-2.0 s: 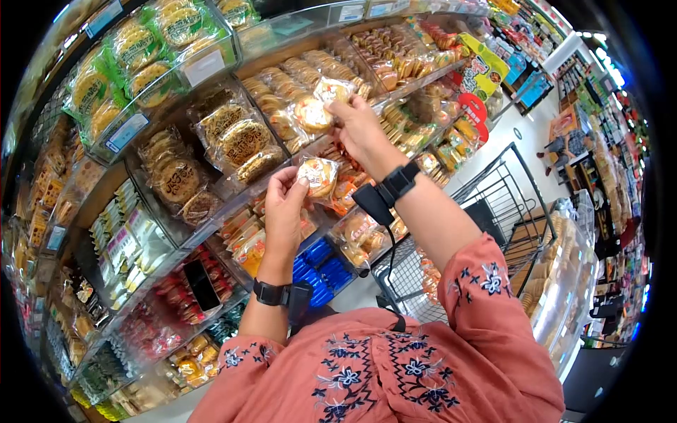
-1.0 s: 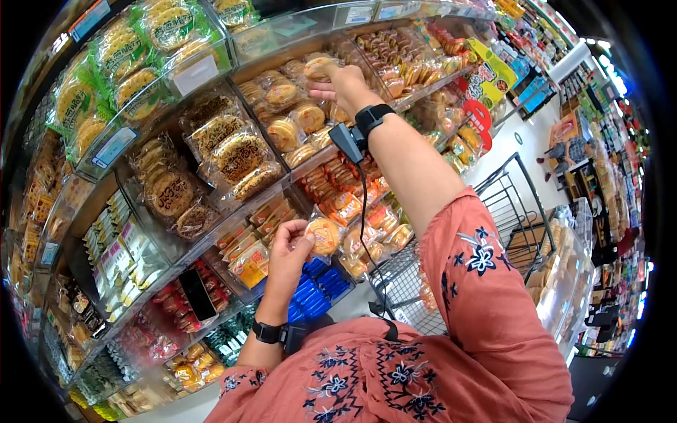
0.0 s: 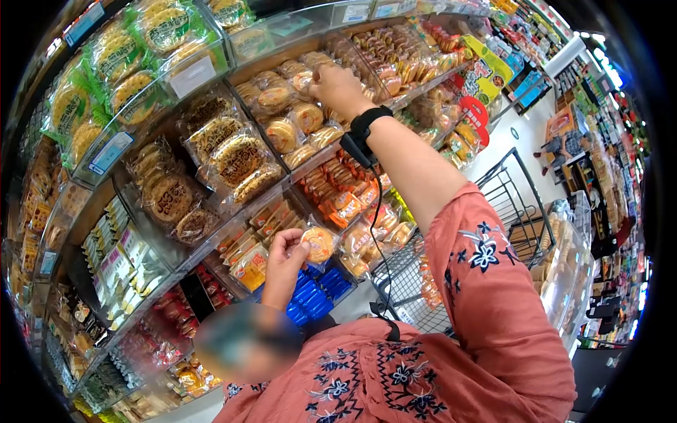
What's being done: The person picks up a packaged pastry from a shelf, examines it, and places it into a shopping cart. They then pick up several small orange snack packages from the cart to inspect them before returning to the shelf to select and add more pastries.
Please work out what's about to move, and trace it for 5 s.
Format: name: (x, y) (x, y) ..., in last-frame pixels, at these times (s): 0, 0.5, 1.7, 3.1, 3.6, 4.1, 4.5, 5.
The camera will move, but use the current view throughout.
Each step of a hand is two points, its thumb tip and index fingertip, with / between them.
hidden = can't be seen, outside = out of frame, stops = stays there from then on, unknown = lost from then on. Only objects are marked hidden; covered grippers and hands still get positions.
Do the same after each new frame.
round pastry in clear wrapper: (304, 81) (318, 83) hidden hidden hidden hidden hidden hidden
round pastry in clear wrapper: (318, 244) (331, 213) (358, 55) hidden hidden hidden hidden hidden
left hand: (305, 243)/(303, 235) (316, 210)/(310, 200) (357, 59)/(337, 48) (342, 84)/(330, 68) (358, 103)/(346, 81) (336, 106)/(315, 85) (453, 198)/(449, 181) (414, 255)/(406, 246)
right hand: (309, 89)/(319, 80) (361, 130)/(354, 134) (509, 260)/(499, 252) (511, 289)/(502, 284) (515, 292)/(508, 288) (512, 297)/(505, 293) (515, 313)/(508, 308) (519, 329)/(513, 325)

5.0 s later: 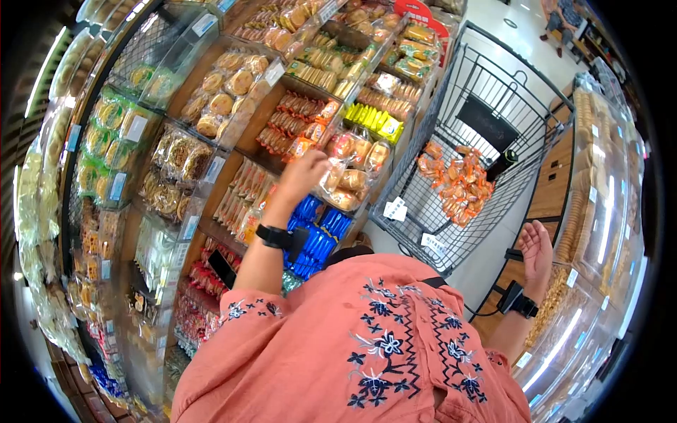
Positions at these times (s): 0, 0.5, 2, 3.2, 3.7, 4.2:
left hand: (327, 163)/(325, 159) (207, 78)/(201, 79) (207, 96)/(199, 91) (221, 91)/(211, 86) (236, 80)/(230, 77) (209, 55)/(204, 55)
right hand: (544, 226)/(535, 222) (529, 214)/(521, 212) (511, 202)/(502, 200) (504, 190)/(495, 190) (402, 116)/(397, 119) (282, 104)/(284, 95)

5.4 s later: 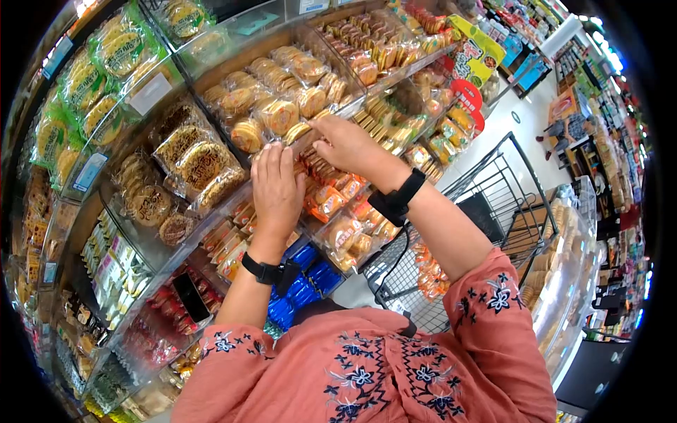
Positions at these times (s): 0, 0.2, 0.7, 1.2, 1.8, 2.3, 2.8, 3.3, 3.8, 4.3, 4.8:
gray wire shopping cart: (463, 233) (463, 233) (463, 233) (463, 233) (463, 233) (463, 233) (463, 233) (463, 233) (434, 266) stops
left hand: (297, 175)/(289, 148) (297, 175)/(289, 148) (294, 175)/(290, 151) (294, 175)/(290, 152) (295, 175)/(291, 156) (304, 174)/(300, 157) (392, 244)/(399, 230) (406, 262)/(408, 240) stops
right hand: (319, 140)/(313, 124) (318, 142)/(313, 128) (310, 77)/(319, 59) (285, 73)/(300, 56) (235, 113)/(244, 95) (346, 135)/(345, 126) (489, 305)/(486, 304) (460, 304)/(461, 308) (463, 305)/(462, 306) (465, 300)/(465, 300) (468, 298)/(466, 298)

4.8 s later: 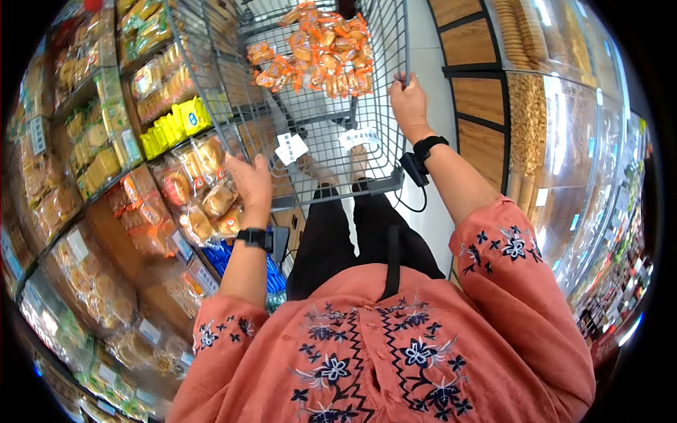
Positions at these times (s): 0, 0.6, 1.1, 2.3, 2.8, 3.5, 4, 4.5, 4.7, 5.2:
gray wire shopping cart: (309, 85) (323, 46) (341, 16) (342, 25) (334, 35) (324, 39) (333, 36) (362, 30) (360, 30) (359, 35)
pile of orange snack packets: (317, 53) (317, 53) (333, 61) (334, 66) (329, 72) (328, 87) (343, 78) (359, 89) (353, 90) (355, 99)
left hand: (256, 158)/(227, 152) (329, 43)/(312, 22) (328, 13)/(319, 1) (335, 49)/(320, 47) (336, 70)/(322, 66) (297, 76)/(287, 74) (339, 56)/(325, 51) (374, 44)/(362, 34) (375, 58)/(360, 53) (379, 103)/(364, 99)
right hand: (395, 81)/(396, 80) (395, 83)/(396, 79) (389, 93)/(394, 85) (391, 95)/(394, 85) (392, 95)/(395, 87) (400, 91)/(414, 69) (410, 87)/(415, 69) (413, 87)/(416, 70) stops

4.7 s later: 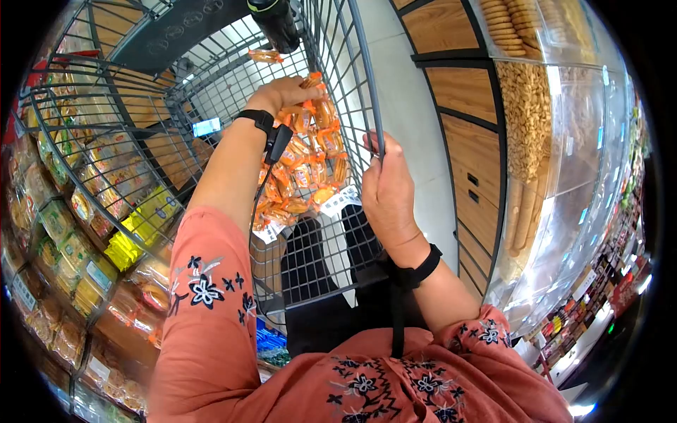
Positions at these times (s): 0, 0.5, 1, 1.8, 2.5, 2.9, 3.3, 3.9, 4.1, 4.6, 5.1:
gray wire shopping cart: (252, 143) (254, 147) (250, 139) (252, 148) (250, 162) (253, 164) (250, 166) (251, 176) (249, 173) (251, 193) (251, 193)
pile of orange snack packets: (301, 157) (301, 185) (302, 194) (301, 185) (299, 191) (301, 188) (308, 184) (300, 175) stops
small orange snack packet: hidden hidden hidden hidden hidden hidden hidden hidden hidden (250, 274) (221, 374)
small orange snack packet: (264, 56) (264, 56) (264, 56) (292, 139) hidden hidden hidden hidden hidden hidden hidden
left hand: (323, 94)/(306, 86) (338, 161)/(321, 154) (312, 125)/(297, 111) (293, 150)/(286, 133) (261, 156)/(245, 137) (251, 148)/(240, 138) (263, 180)/(254, 172) (292, 235)/(289, 222) (294, 250)/(289, 240) (272, 282)/(268, 273) (187, 360)/(214, 346)
right hand: (379, 161)/(376, 134) (379, 161)/(376, 135) (375, 162)/(376, 135) (374, 156)/(373, 134) (375, 155)/(372, 137) (376, 154)/(371, 136) (372, 154)/(369, 138) (371, 154)/(371, 139) (370, 154)/(370, 137) (379, 199)/(393, 162) (248, 397)/(223, 378)

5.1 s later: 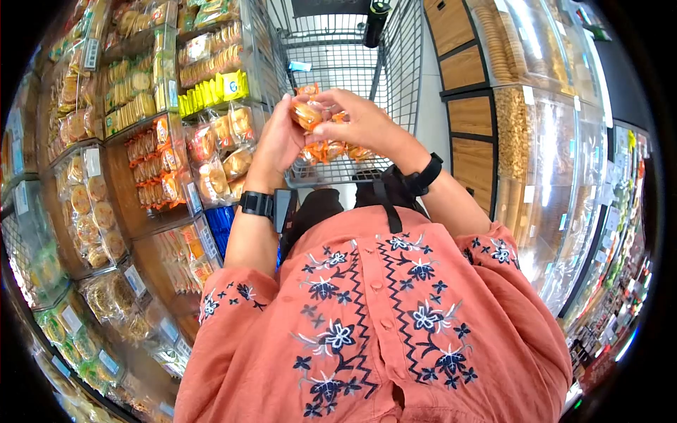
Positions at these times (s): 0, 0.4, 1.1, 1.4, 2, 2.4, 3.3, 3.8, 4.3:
small orange snack packet: (306, 113) (324, 107) (349, 99) (372, 97) (394, 104) (387, 99) (326, 121) (346, 109) (377, 100)
small orange snack packet: hidden hidden hidden hidden (317, 117) (330, 102) (282, 130) (330, 119) (357, 94)
left hand: (287, 93)/(315, 96) (289, 98)/(308, 102) (328, 94)/(334, 99) (305, 98)/(303, 106) (332, 135)/(326, 125) (331, 106)/(334, 103) (267, 130)/(271, 116) (322, 105)/(322, 99) (354, 79)/(354, 79)
right hand: (324, 126)/(318, 101) (338, 106)/(330, 112) (356, 93)/(353, 94) (377, 92)/(375, 93) (400, 106)/(392, 100) (395, 96)/(383, 90) (334, 111)/(326, 105) (355, 95)/(337, 95) (376, 89)/(363, 90)

